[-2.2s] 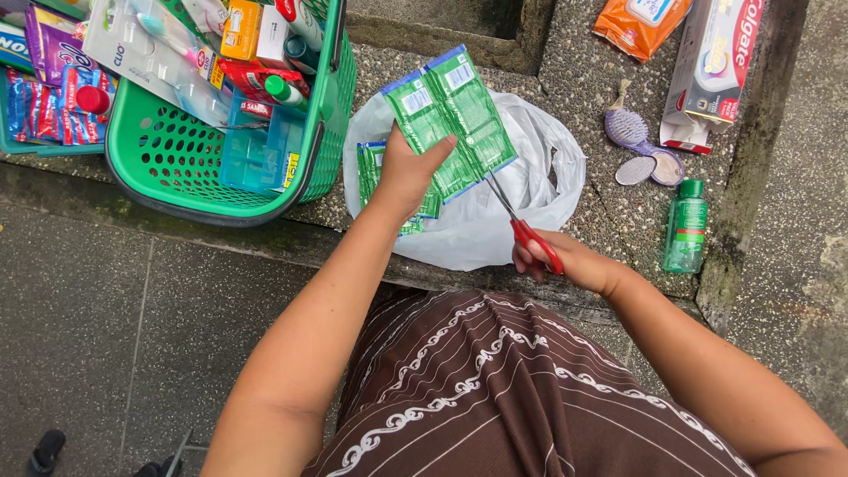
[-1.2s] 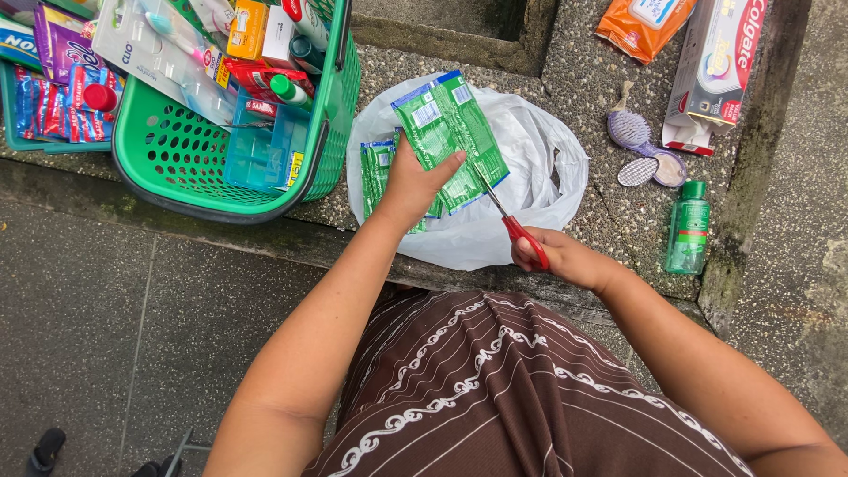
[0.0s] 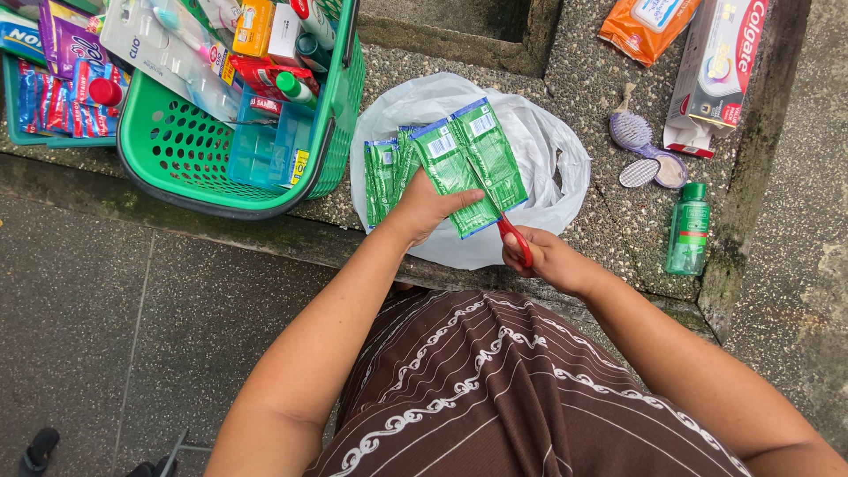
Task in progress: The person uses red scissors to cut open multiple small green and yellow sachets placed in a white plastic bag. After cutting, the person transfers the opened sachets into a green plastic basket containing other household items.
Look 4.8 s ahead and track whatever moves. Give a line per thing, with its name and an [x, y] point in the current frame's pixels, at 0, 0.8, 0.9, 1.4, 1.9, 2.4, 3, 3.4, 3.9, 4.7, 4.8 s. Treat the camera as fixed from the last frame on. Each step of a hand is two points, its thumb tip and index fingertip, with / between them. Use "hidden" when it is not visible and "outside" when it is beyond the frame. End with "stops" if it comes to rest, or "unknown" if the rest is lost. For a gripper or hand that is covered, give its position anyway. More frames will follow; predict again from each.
red-handled scissors: [505, 224] [498, 214] [495, 212] [488, 207] [480, 195] [481, 172] [491, 214] [548, 229] [526, 251] [513, 228] [516, 226]
green shampoo sachet strip: [489, 156] [497, 177] [497, 177] [496, 178] [488, 173] [487, 186] [467, 214] [495, 198] [506, 185] stops
green shampoo sachet strip: [453, 179] [457, 199] [459, 198] [457, 205] [449, 214] [424, 163] [435, 171] stops
left hand: [480, 196]/[476, 167] [482, 222]/[483, 196] [483, 223]/[484, 197] [476, 232]/[479, 204] [459, 244]/[472, 205] [419, 187]/[411, 129] [418, 160]/[473, 174] [471, 216]/[488, 192] [488, 206]/[509, 168] [491, 216]/[510, 170] [491, 218]/[509, 169]
right hand: [505, 235]/[517, 259] [505, 219]/[513, 253] [498, 219]/[507, 254] [499, 207]/[504, 246] [480, 195]/[493, 229] [482, 198]/[505, 174] [497, 224]/[503, 208] [532, 257]/[556, 236] [534, 266]/[539, 290] [520, 245]/[530, 262] [521, 244]/[532, 262]

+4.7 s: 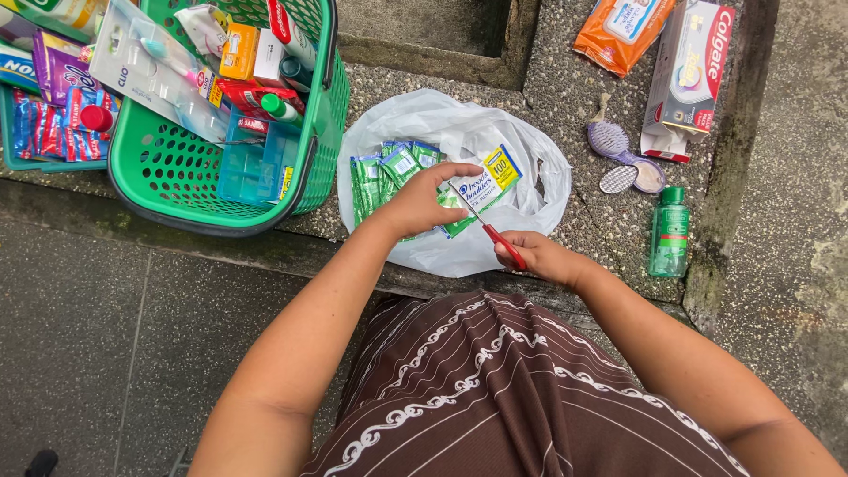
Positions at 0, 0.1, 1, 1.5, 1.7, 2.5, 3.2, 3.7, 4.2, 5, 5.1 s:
red-handled scissors: [490, 231] [493, 229] [544, 209] [518, 229] [511, 225] [503, 224] [530, 230] [518, 225] [509, 227] [499, 232] [498, 231]
green shampoo sachet strip: [478, 189] [482, 187] [478, 163] [462, 171] [465, 178] [480, 196] [490, 184] [489, 169] [489, 169] hidden hidden
green shampoo sachet strip: [404, 170] [404, 170] [404, 170] [404, 170] [404, 170] [404, 170] [404, 170] [422, 189] [435, 167] [449, 172] [453, 174]
left hand: [466, 218]/[482, 175] [466, 220]/[481, 174] [478, 162]/[471, 159] [456, 192]/[460, 167] [462, 197]/[475, 165] [473, 217]/[492, 184] [470, 211]/[468, 181] [410, 202]/[409, 184] [446, 167]/[439, 142] [449, 207]/[473, 155] [449, 208]/[474, 158]
right hand: [497, 247]/[508, 264] [498, 247]/[511, 263] [545, 221]/[550, 246] [528, 239]/[543, 263] [520, 237]/[534, 259] [510, 239]/[524, 258] [536, 245]/[547, 266] [521, 239]/[533, 259] [519, 240]/[532, 261] [510, 249]/[522, 266] [507, 247]/[519, 264]

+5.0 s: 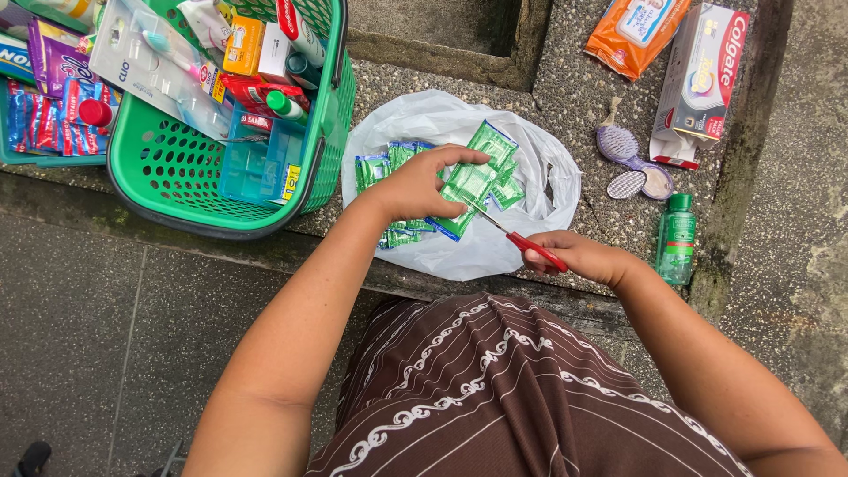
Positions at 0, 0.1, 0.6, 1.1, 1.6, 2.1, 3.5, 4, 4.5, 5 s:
red-handled scissors: [514, 237] [513, 236] [510, 235] [506, 236] [535, 242] [522, 224] [541, 237] [534, 232] [529, 235] [541, 221]
green shampoo sachet strip: [472, 180] [476, 181] [477, 185] [490, 192] [471, 164] [491, 166] [499, 172] [499, 172] [499, 172] hidden
green shampoo sachet strip: [454, 185] [454, 185] [454, 185] [454, 185] [454, 185] [454, 185] [454, 185] [454, 185] [454, 185] [439, 204]
left hand: [465, 213]/[491, 159] [465, 213]/[492, 162] [464, 220]/[497, 164] [476, 231]/[510, 168] [469, 185]/[472, 167] [484, 194]/[502, 153] [446, 214]/[451, 177] [454, 220]/[457, 191] [454, 178]/[461, 160] [440, 194]/[438, 152]
right hand: [525, 255]/[536, 271] [523, 253]/[533, 269] [522, 253]/[529, 269] [517, 252]/[523, 266] [545, 255]/[560, 276] [531, 240]/[541, 261] [549, 253]/[559, 274] [540, 249]/[550, 270] [538, 250]/[546, 270] [546, 237]/[554, 258]

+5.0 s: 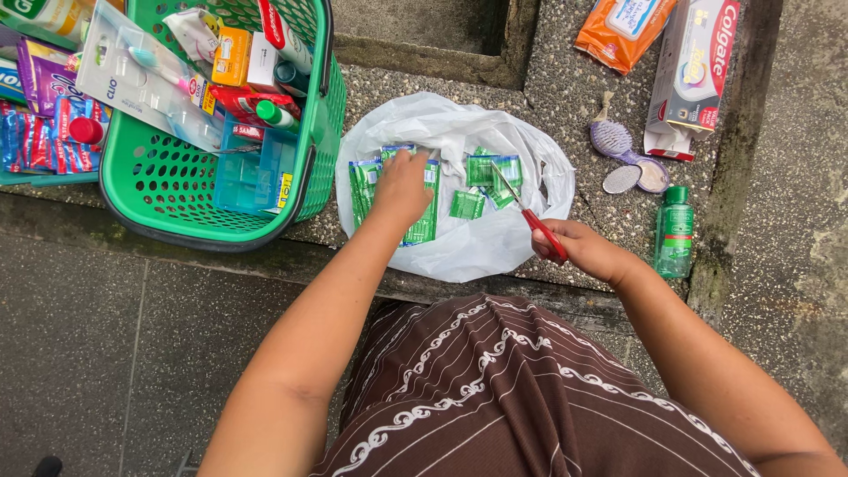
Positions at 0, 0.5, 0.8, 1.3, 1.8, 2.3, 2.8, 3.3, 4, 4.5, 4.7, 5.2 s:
red-handled scissors: [530, 216] [522, 226] [528, 230] [518, 228] [513, 224] [510, 220] [526, 223] [529, 222] [515, 227] [512, 222] [510, 225] [540, 237]
green shampoo sachet strip: [423, 201] [434, 193] [441, 187] [450, 187] [454, 187] [466, 197] [446, 209] [442, 186] [478, 172] [485, 185] [493, 194] [486, 173]
left hand: [430, 192]/[426, 150] [433, 196]/[444, 167] [449, 176]/[453, 168] [467, 196]/[472, 169] [475, 200]/[482, 167] [480, 213]/[496, 172] [463, 182]/[439, 182] [449, 192]/[449, 171] [477, 203]/[486, 163] [483, 212]/[498, 171] [488, 223]/[505, 179] [462, 188]/[460, 156]
right hand: [535, 231]/[544, 253] [529, 242]/[541, 261] [538, 245]/[551, 265] [528, 248]/[539, 262] [524, 249]/[532, 259] [521, 241]/[531, 257] [536, 240]/[546, 261] [538, 238]/[552, 260] [525, 244]/[534, 261] [524, 243]/[532, 258] [519, 244]/[532, 261] [547, 250]/[566, 272]

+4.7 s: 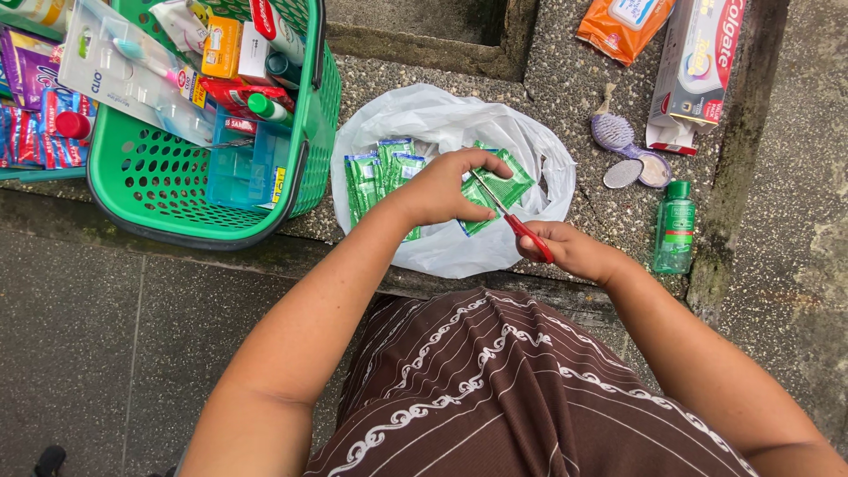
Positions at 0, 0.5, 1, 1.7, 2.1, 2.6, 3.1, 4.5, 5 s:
red-handled scissors: [511, 220] [542, 232] [490, 212] [480, 245] [472, 242] [474, 239] [475, 236] [490, 226] [488, 225]
green shampoo sachet strip: [494, 189] [487, 167] [487, 167] hidden hidden hidden hidden hidden hidden
green shampoo sachet strip: [404, 189] [404, 189] [405, 190] [415, 182] [416, 198] [420, 205] [431, 207] [429, 205] [438, 208]
left hand: [490, 219]/[507, 174] [463, 183]/[461, 150] [403, 177]/[392, 156] [420, 194]/[415, 168] [416, 218]/[427, 181] [424, 221]/[435, 184] [435, 228]/[448, 187] [431, 209]/[447, 169] [440, 218]/[463, 178]
right hand: [520, 240]/[533, 257] [549, 246]/[568, 268] [492, 224]/[502, 245] [489, 257]/[503, 277] [481, 251]/[500, 273] [484, 250]/[502, 268] [483, 254]/[501, 266] [497, 239]/[517, 257] [496, 243]/[511, 257]

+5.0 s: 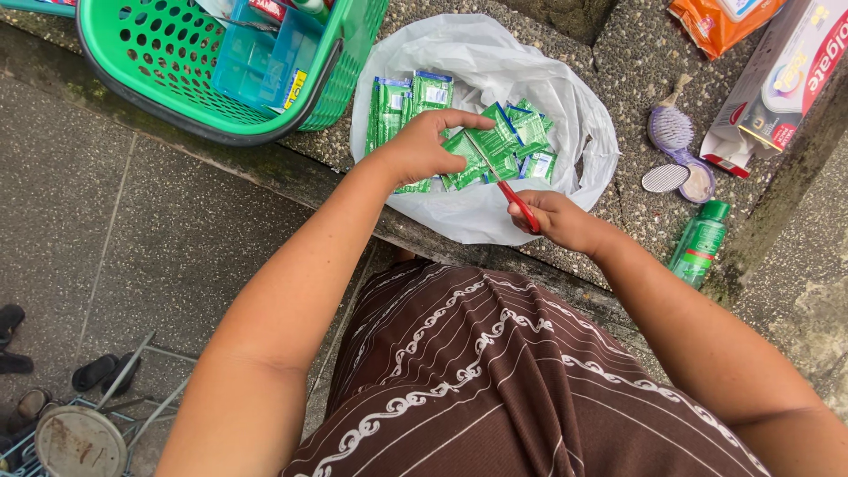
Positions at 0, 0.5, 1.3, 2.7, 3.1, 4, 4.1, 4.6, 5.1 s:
red-handled scissors: [505, 188] [536, 195] [522, 173] [521, 185] [514, 185] [532, 189] [534, 192] [540, 188] [531, 129]
green shampoo sachet strip: [477, 146] [495, 145] hidden hidden hidden hidden hidden hidden hidden
green shampoo sachet strip: [428, 109] [428, 109] [437, 96] [464, 140] [471, 149] [487, 167] [491, 160] [447, 160] [436, 160]
left hand: [460, 167]/[494, 129] [481, 168]/[500, 120] [419, 118]/[415, 89] [477, 150]/[481, 118] [484, 159]/[495, 122] [503, 174]/[522, 133] [504, 168]/[513, 123] [472, 134]/[440, 129] [440, 169]/[435, 148]
right hand: [509, 208]/[519, 226] [544, 213]/[557, 236] [525, 194]/[536, 214] [531, 204]/[541, 224] [522, 208]/[533, 226] [538, 206]/[549, 228] [538, 209]/[554, 232] [547, 206]/[558, 231] [529, 152]/[527, 176]

